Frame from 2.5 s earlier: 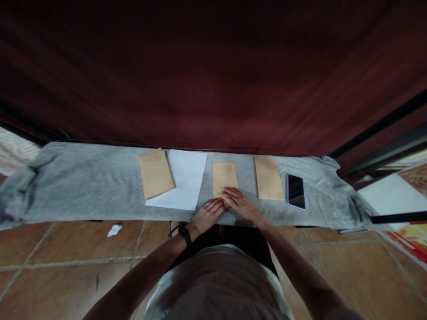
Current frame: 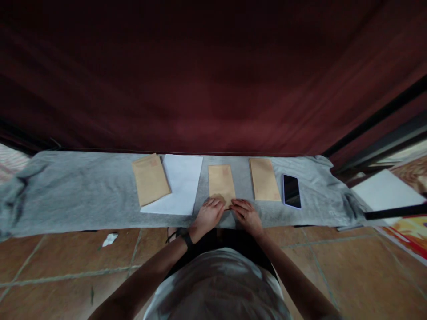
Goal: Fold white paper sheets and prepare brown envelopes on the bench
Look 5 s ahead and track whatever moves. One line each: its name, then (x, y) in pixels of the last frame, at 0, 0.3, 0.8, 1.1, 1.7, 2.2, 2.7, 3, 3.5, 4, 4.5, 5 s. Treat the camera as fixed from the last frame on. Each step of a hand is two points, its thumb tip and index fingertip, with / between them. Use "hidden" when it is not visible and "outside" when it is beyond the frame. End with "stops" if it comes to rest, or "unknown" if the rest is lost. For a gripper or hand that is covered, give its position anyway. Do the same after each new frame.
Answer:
left hand: (224, 207)/(226, 205) (228, 191)/(228, 181) (230, 180)/(231, 171) (228, 197)/(230, 186) (221, 211)/(226, 205) (218, 213)/(227, 205) (222, 222)/(226, 208) (222, 223)/(225, 208) (227, 223)/(229, 208) (228, 218)/(228, 202) (235, 190)/(233, 179) (234, 186)/(232, 176)
right hand: (234, 212)/(229, 208) (235, 212)/(228, 208) (234, 211)/(229, 207) (235, 211)/(229, 207) (234, 210)/(229, 207) (234, 209)/(230, 207) (229, 219)/(224, 208) (229, 222)/(227, 209) (235, 220)/(231, 207) stops

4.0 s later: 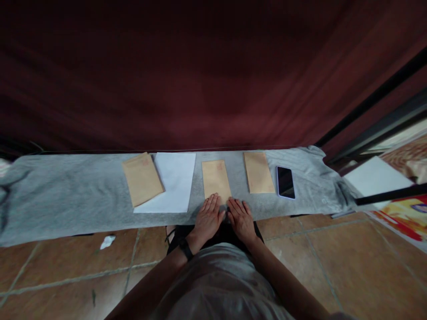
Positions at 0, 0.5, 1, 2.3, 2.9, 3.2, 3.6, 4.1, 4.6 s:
left hand: (223, 213)/(222, 197) (230, 186)/(227, 174) (228, 182)/(226, 171) (214, 220)/(213, 204) (219, 220)/(218, 204) (220, 221)/(219, 203) (221, 220)/(220, 204) (225, 219)/(225, 203) (219, 215)/(221, 203)

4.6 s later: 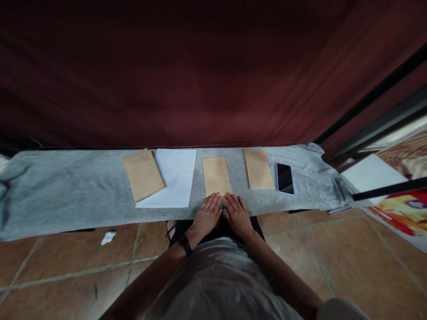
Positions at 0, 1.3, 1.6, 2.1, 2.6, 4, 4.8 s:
brown envelope: (216, 177) (217, 176) (217, 175) (217, 176) (217, 177) (226, 169) (218, 179)
left hand: (220, 210)/(222, 198) (220, 199)/(224, 192) (222, 194)/(222, 183) (225, 183)/(223, 171) (226, 170)/(224, 160) (218, 189)/(214, 183) (212, 195)/(209, 186)
right hand: (226, 210)/(223, 198) (228, 210)/(223, 198) (228, 210)/(224, 198) (227, 210)/(223, 199) (227, 210)/(223, 198) (238, 189)/(233, 192) (224, 211)/(222, 198)

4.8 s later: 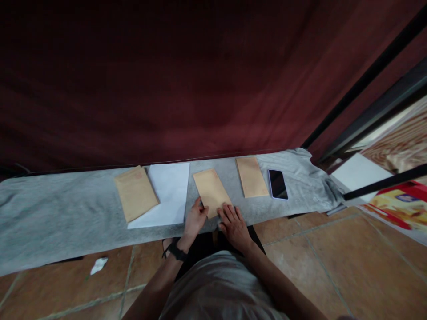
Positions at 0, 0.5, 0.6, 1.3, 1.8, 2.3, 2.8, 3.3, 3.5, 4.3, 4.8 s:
brown envelope: (212, 191) (211, 191) (212, 191) (211, 190) (231, 175) (251, 175) stops
white paper sheet: (165, 194) (165, 194) (165, 194) (165, 194) (165, 194) (165, 194) (165, 194) (164, 194) (164, 193) (166, 194) (207, 197)
left hand: (208, 207)/(204, 198) (219, 190)/(217, 180) (218, 186)/(216, 176) (215, 217)/(215, 203) (214, 216)/(211, 201) (215, 218)/(214, 205) (214, 218)/(213, 205) (184, 213)/(179, 207) (178, 215)/(181, 210) (178, 216)/(178, 212) (229, 219)/(230, 213)
right hand: (221, 224)/(218, 210) (220, 223)/(218, 209) (221, 223)/(217, 209) (228, 209)/(227, 199) (246, 192)/(244, 190) (268, 187)/(265, 185) (262, 188)/(261, 185) (235, 210)/(231, 204) (236, 210)/(231, 205) (231, 209)/(226, 205) (226, 201)/(224, 202)

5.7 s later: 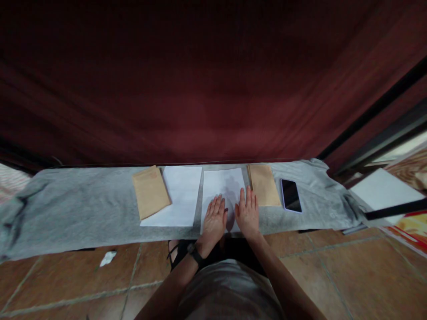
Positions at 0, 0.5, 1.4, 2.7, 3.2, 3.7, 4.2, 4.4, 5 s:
left hand: (224, 213)/(224, 200) (223, 209)/(219, 197) (228, 185)/(223, 176) (215, 184)/(212, 175) (216, 183)/(212, 175) (224, 220)/(219, 204) (215, 224)/(213, 210) (227, 235)/(229, 218) (225, 227)/(227, 214)
right hand: (238, 205)/(241, 190) (231, 207)/(231, 195) (235, 207)/(236, 195) (233, 180)/(239, 173) (223, 213)/(228, 199) (229, 213)/(231, 200) (250, 225)/(252, 210) (240, 229)/(241, 213) (237, 225)/(236, 211)

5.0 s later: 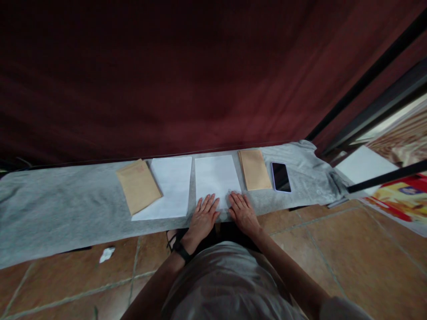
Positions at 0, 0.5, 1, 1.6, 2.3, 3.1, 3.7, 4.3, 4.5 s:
left hand: (218, 213)/(220, 201) (212, 216)/(211, 201) (218, 217)/(218, 201) (219, 210)/(216, 197) (222, 201)/(217, 187) (212, 196)/(204, 185) (222, 187)/(217, 176) (207, 218)/(209, 205) (204, 216)/(210, 205)
right hand: (230, 210)/(228, 197) (231, 213)/(230, 199) (235, 213)/(234, 198) (236, 215)/(235, 200) (231, 205)/(229, 193) (224, 192)/(228, 181) (225, 192)/(228, 181) (236, 214)/(235, 199) (241, 215)/(236, 200)

